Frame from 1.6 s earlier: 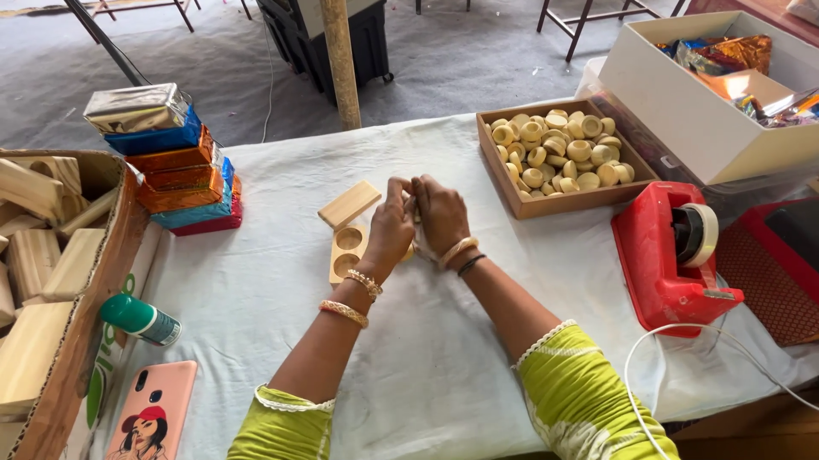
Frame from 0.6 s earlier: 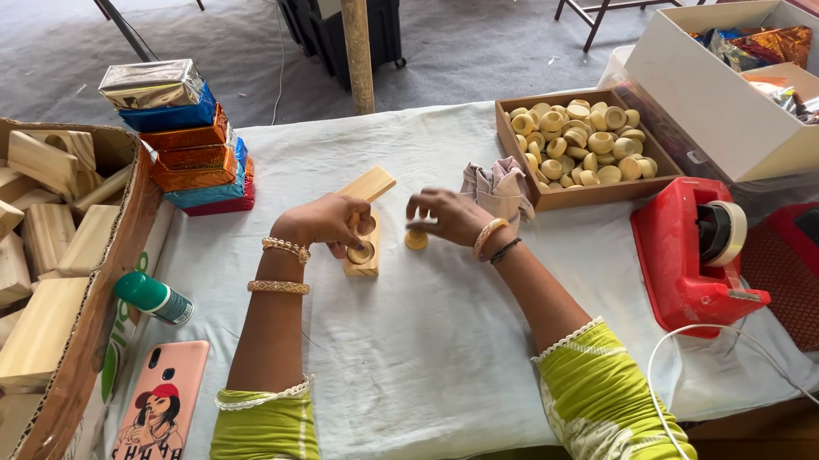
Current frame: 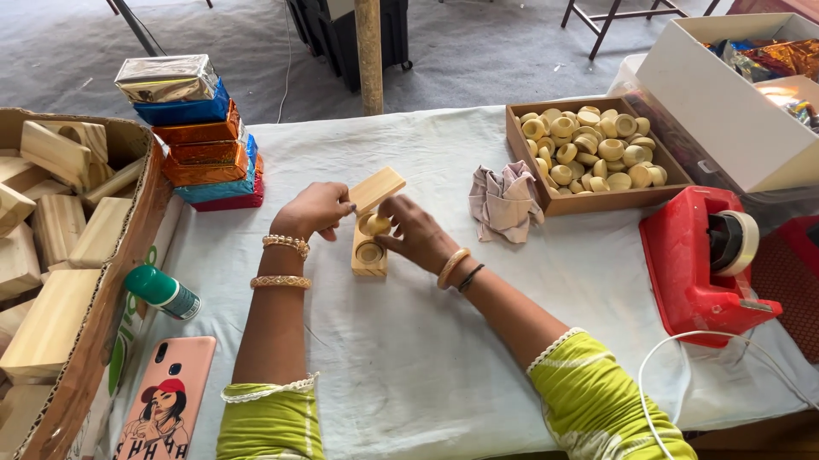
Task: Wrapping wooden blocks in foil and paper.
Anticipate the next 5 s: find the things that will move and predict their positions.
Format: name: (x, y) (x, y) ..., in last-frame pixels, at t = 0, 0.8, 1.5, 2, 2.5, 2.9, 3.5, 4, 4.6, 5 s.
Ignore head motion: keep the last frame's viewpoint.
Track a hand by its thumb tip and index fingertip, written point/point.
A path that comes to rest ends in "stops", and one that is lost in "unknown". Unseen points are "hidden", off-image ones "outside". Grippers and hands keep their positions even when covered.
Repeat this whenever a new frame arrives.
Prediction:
wooden block box with swivel lid: (371, 230) (371, 224) (390, 226) (390, 221) (377, 205) (367, 200) stops
crumpled pale pink cloth: (505, 201) (505, 201) (505, 201) (505, 201) (498, 220) (493, 207) (506, 195) stops
left hand: (353, 206)/(349, 211) (378, 202)/(364, 167) (378, 252)/(392, 212) (378, 243)/(379, 206) (381, 226)/(372, 177) (479, 260)/(476, 234) (506, 272)/(503, 249) (505, 266)/(502, 244) stops
right hand: (376, 237)/(386, 213) (354, 263)/(371, 212) (422, 228)/(418, 188) (411, 239)/(400, 196) (480, 192)/(486, 188) (473, 181)/(480, 176) (743, 24)/(760, 13) (745, 80)/(747, 88) (691, 67)/(692, 51) (687, 27)/(708, 54)

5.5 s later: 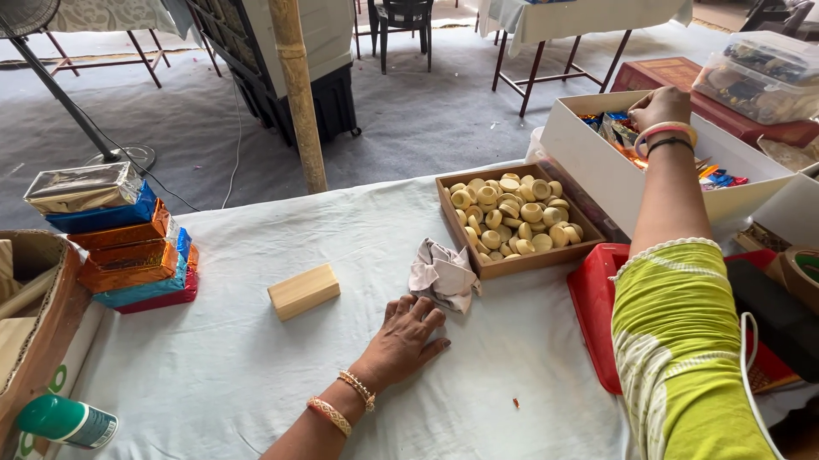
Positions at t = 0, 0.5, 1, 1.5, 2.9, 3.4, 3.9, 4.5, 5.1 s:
right hand: (629, 112)/(629, 111) (606, 152)/(609, 136) (620, 130)/(628, 113) (608, 143)/(617, 132) (594, 120)/(585, 107) unknown

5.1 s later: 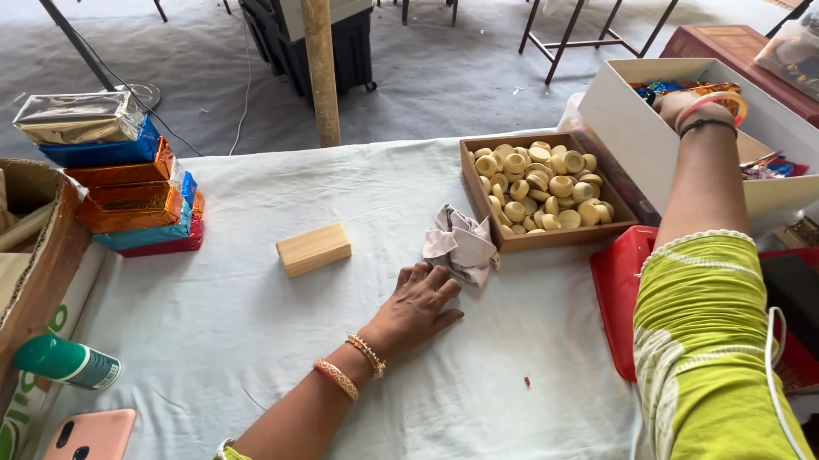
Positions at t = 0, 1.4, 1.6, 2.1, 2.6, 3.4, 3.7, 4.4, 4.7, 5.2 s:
orange foil sheet: hidden hidden hidden hidden (667, 108) (709, 106) (684, 112) (682, 106) stops
right hand: (651, 109)/(661, 104) (656, 124)/(663, 107) (665, 120)/(663, 102) (650, 125)/(644, 107) (674, 99)/(690, 85) (718, 43)/(694, 57) (699, 92)/(687, 96) (699, 115)/(702, 128) (701, 111)/(701, 118) (708, 110)/(724, 115)

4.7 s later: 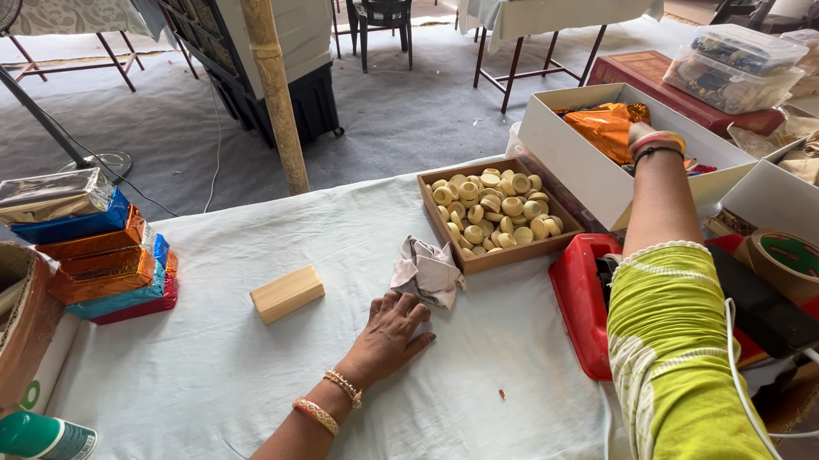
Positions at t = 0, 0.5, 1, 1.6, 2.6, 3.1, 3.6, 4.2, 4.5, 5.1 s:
blue and silver foil sheet: hidden (638, 118) (662, 96) (684, 47) (398, 269) (409, 279) (404, 280) (373, 276) (365, 278) (363, 273)
left hand: (432, 338)/(426, 318) (433, 338)/(428, 318) (435, 336)/(430, 315) (436, 336)/(430, 315) (356, 252)/(357, 243) (362, 269)/(365, 250) (357, 271)/(362, 250) (326, 240)/(329, 237) (313, 230)/(311, 237) (328, 252)/(318, 233)
right hand: (634, 125)/(636, 130) (638, 124)/(653, 126) (659, 91)/(654, 83) (664, 55)/(690, 23) (460, 121)/(426, 127) (641, 139)/(681, 112) (614, 139)/(605, 128) (446, 131)/(419, 145) (344, 266)/(333, 234) (371, 251)/(357, 232)

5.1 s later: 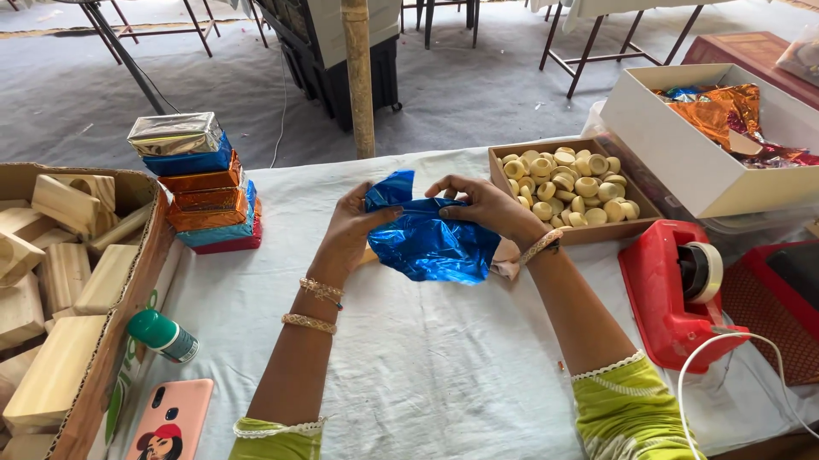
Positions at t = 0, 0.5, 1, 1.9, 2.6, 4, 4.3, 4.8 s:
wooden block box with swivel lid: (369, 254) (369, 254) (369, 254) (369, 254) (369, 254) (369, 254) (369, 254) (343, 244)
crumpled pale pink cloth: (505, 262) (505, 262) (505, 262) (505, 262) (505, 262) (505, 262) (496, 235) (481, 231)
blue and silver foil sheet: (430, 238) (434, 267) (426, 262) (467, 230) (402, 277) (409, 287) (409, 302) (406, 298)
left hand: (400, 213)/(391, 195) (399, 218)/(379, 217) (373, 226)/(368, 221) (407, 209)/(388, 194) (370, 247)/(368, 218) (380, 295)/(388, 271) (385, 322)/(381, 273) (383, 325)/(389, 266)
right hand: (439, 218)/(426, 199) (431, 239)/(425, 220) (436, 228)/(436, 223) (455, 186)/(431, 178) (428, 253)/(423, 246) (440, 271)/(421, 254) (476, 251)/(466, 236) (364, 228)/(363, 217)

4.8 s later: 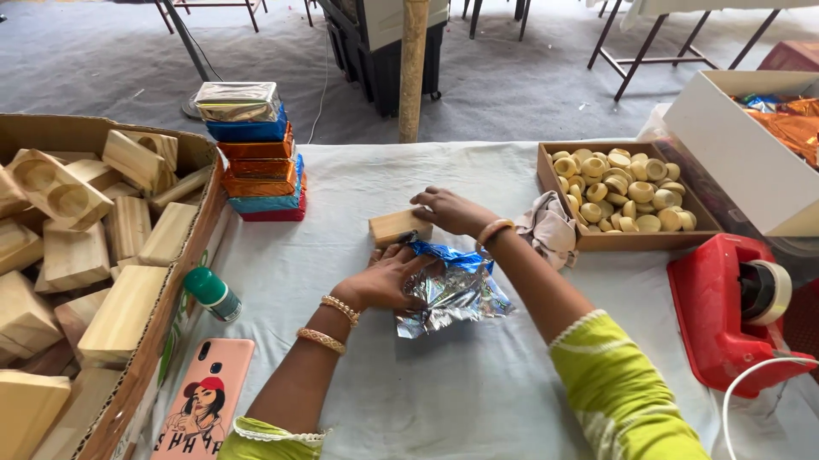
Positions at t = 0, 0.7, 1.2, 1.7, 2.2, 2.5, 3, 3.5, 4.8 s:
wooden block box with swivel lid: (399, 226) (405, 220) (451, 255) (448, 270) (449, 274) (449, 273) (439, 267) stops
blue and silver foil sheet: (450, 287) (456, 284) (441, 276) (449, 280) (452, 286) (451, 286) (441, 273) stops
left hand: (425, 311)/(435, 254) (424, 303)/(427, 251) (423, 310)/(422, 235) (423, 307)/(420, 235) (413, 251)/(391, 212) (410, 250)/(399, 215) (392, 244)/(402, 230) (381, 244)/(397, 232) (396, 240)/(402, 246)
right hand: (414, 214)/(412, 203) (433, 228)/(417, 198) (461, 273)/(459, 241) (462, 297)/(450, 264) (465, 295)/(450, 259) (467, 298)/(447, 249) (470, 288)/(456, 239) (474, 257)/(464, 244) (457, 290)/(458, 247)

